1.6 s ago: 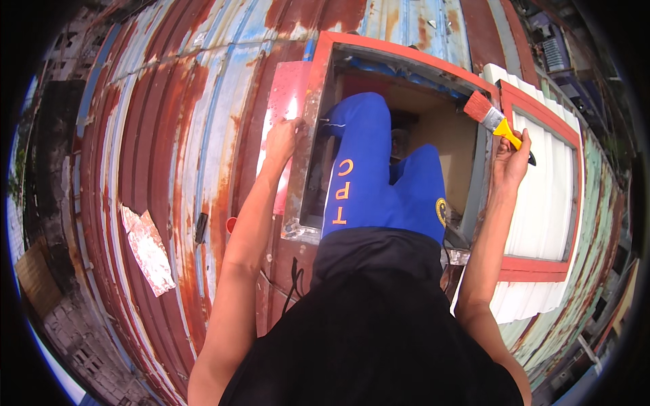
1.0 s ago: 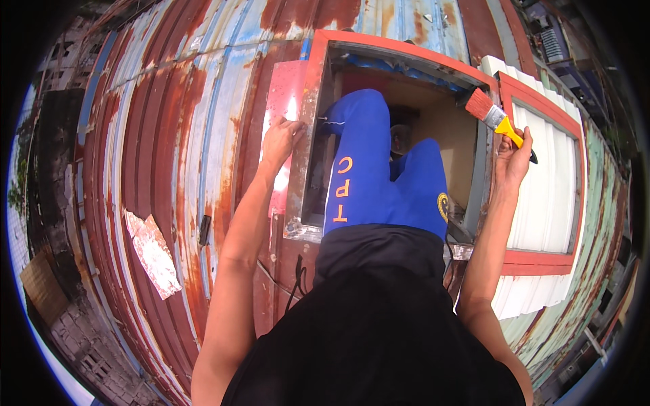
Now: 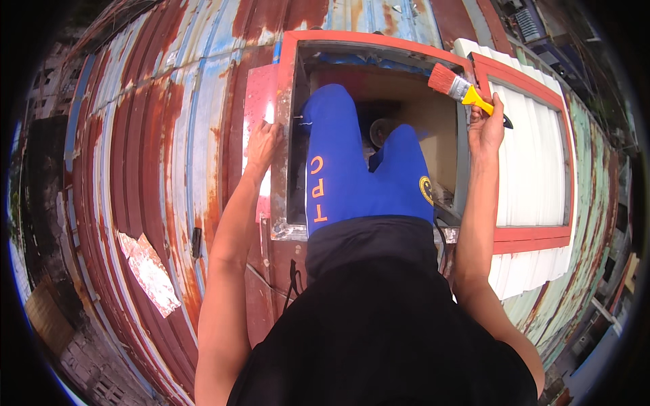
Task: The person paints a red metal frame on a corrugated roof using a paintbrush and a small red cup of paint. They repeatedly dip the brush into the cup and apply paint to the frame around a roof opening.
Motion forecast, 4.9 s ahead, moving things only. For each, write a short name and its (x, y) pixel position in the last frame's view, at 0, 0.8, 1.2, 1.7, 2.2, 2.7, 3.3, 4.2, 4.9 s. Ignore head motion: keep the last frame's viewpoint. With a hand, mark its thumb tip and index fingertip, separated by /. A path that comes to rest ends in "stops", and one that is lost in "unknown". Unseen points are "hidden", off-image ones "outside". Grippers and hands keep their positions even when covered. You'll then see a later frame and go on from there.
yellow-handled paintbrush: (467, 93) (469, 107) (465, 101) (475, 107) (476, 108) (479, 113) stops
right hand: (496, 95)/(483, 96) (497, 108)/(482, 108) (495, 104)/(481, 105) (502, 111)/(489, 110) (502, 113)/(491, 112) (506, 118)/(494, 117) stops

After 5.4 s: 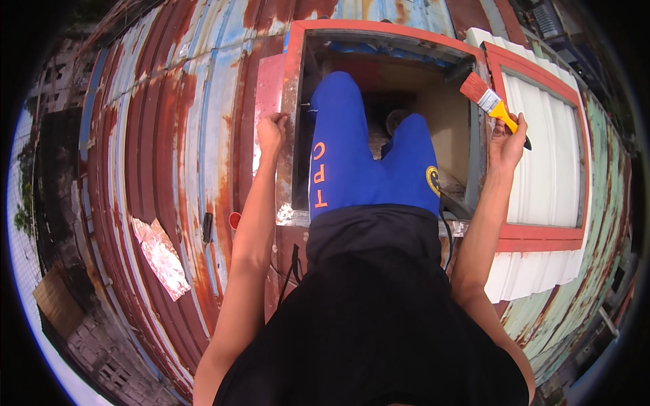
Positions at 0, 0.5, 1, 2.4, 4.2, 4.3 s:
left hand: (284, 118)/(282, 116) (282, 122)/(278, 117) (264, 110)/(270, 111) (293, 111)/(288, 110) (289, 116)/(284, 114) (287, 114)/(285, 113)

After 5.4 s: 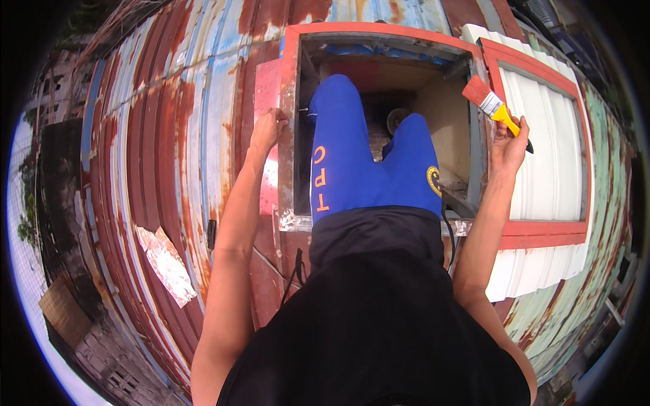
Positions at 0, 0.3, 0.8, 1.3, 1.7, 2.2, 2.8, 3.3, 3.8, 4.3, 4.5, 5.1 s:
yellow-handled paintbrush: (497, 111) (493, 110) (502, 113) (500, 112) (503, 114) (506, 105) (507, 90) (504, 97) (505, 104) (505, 104) (513, 98) (512, 113)
left hand: (287, 122)/(283, 120) (286, 122)/(282, 120) (287, 121)/(280, 120) (285, 123)/(283, 118) (289, 124)/(288, 122) (289, 122)/(290, 122) (295, 117)/(293, 116) (262, 115)/(262, 113) (275, 86)/(280, 82) (238, 127)/(251, 132) (251, 126)/(253, 130) (293, 120)/(266, 115)
right hand: (523, 119)/(511, 116) (520, 117)/(509, 116) (528, 121)/(516, 117) (526, 121)/(512, 116) (528, 122)/(516, 119) (527, 112)/(519, 111) (527, 95)/(520, 94) (528, 103)/(519, 103) (530, 112)/(520, 111) (527, 103)/(520, 106) (535, 96)/(528, 100) (535, 118)/(527, 119)

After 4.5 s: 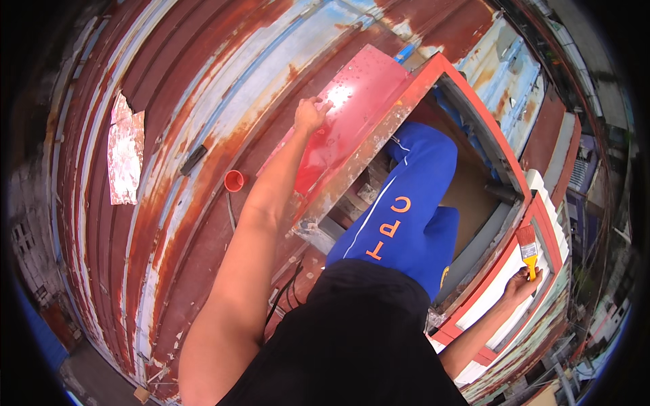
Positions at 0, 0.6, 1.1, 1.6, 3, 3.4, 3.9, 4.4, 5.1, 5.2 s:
yellow-handled paintbrush: (529, 257) (521, 265) (513, 278) (512, 277) (510, 280) (511, 279) (507, 278) stops
left hand: (324, 96)/(319, 99) (375, 133)/(351, 102) (367, 129)/(356, 102) (370, 131)/(367, 124) (366, 128)/(366, 124) (360, 125)/(360, 121) stops
right hand: (543, 269)/(536, 267) (532, 281)/(525, 276) (522, 296)/(516, 290) (521, 293)/(516, 286) (519, 295)/(513, 287) (519, 295)/(514, 287) (516, 295)/(512, 284) stops

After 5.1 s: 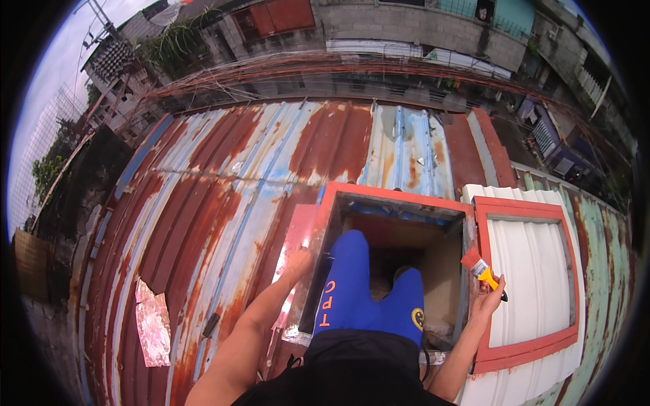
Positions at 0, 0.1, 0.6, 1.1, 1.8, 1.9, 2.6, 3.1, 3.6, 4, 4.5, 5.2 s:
yellow-handled paintbrush: (484, 274) (482, 273) (484, 273) (493, 270) (496, 270) (495, 271) (493, 277) (495, 277) (495, 260) (493, 251) (489, 254) (487, 262)
left hand: (309, 258)/(305, 257) (307, 260)/(303, 258) (309, 262)/(303, 256) (310, 260)/(305, 257) (314, 228)/(316, 230) (324, 221)/(322, 219) (336, 226)/(330, 226) (338, 273)/(336, 270) outside (338, 389)/(347, 386) (346, 389)/(352, 404) (352, 393)/(353, 394)
right hand: (505, 275)/(495, 272) (502, 275)/(492, 272) (504, 276)/(494, 273) (513, 273)/(504, 271) (514, 275)/(505, 274) (514, 276)/(506, 275) (512, 281)/(502, 279) (514, 280)/(504, 280) (513, 262)/(505, 262) (509, 253)/(503, 254) (507, 254)/(502, 255) (506, 261)/(499, 263)

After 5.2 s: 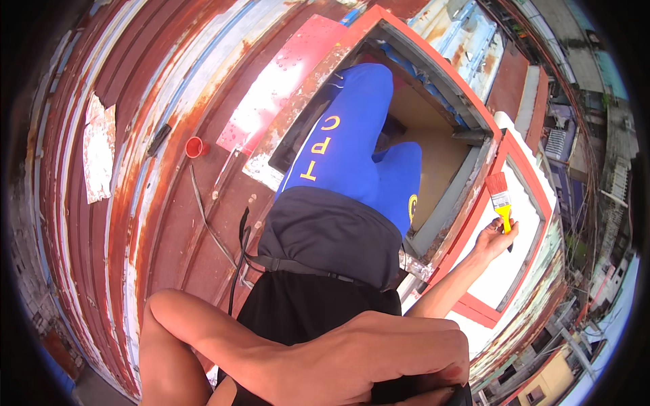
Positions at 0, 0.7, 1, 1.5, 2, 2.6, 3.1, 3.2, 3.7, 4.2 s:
yellow-handled paintbrush: (502, 208) (501, 215) (520, 183) (528, 152) (525, 143) (526, 180) (527, 202) (512, 193) (501, 193) (479, 177)
small red paint cup: (194, 147) (194, 147) (194, 147) (200, 148) (193, 144) (275, 47) (438, 125) (438, 134) (430, 139) (435, 142)
left hand: (433, 401)/(424, 394) (314, 215)/(322, 177) (185, 133)/(182, 137) (218, 144)/(197, 153) (204, 135)/(191, 140) (297, 64)/(292, 33) (444, 157)/(453, 100) (442, 163)/(453, 110) (441, 168)/(445, 116) (442, 166)/(447, 118)
right hand: (518, 225)/(510, 220) (514, 232)/(506, 226) (536, 199)/(529, 192) (542, 166)/(535, 160) (543, 156)/(536, 155) (545, 207)/(535, 197) (570, 225)/(528, 206) (547, 192)/(506, 190) (546, 197)/(502, 189) (519, 189)/(494, 182)

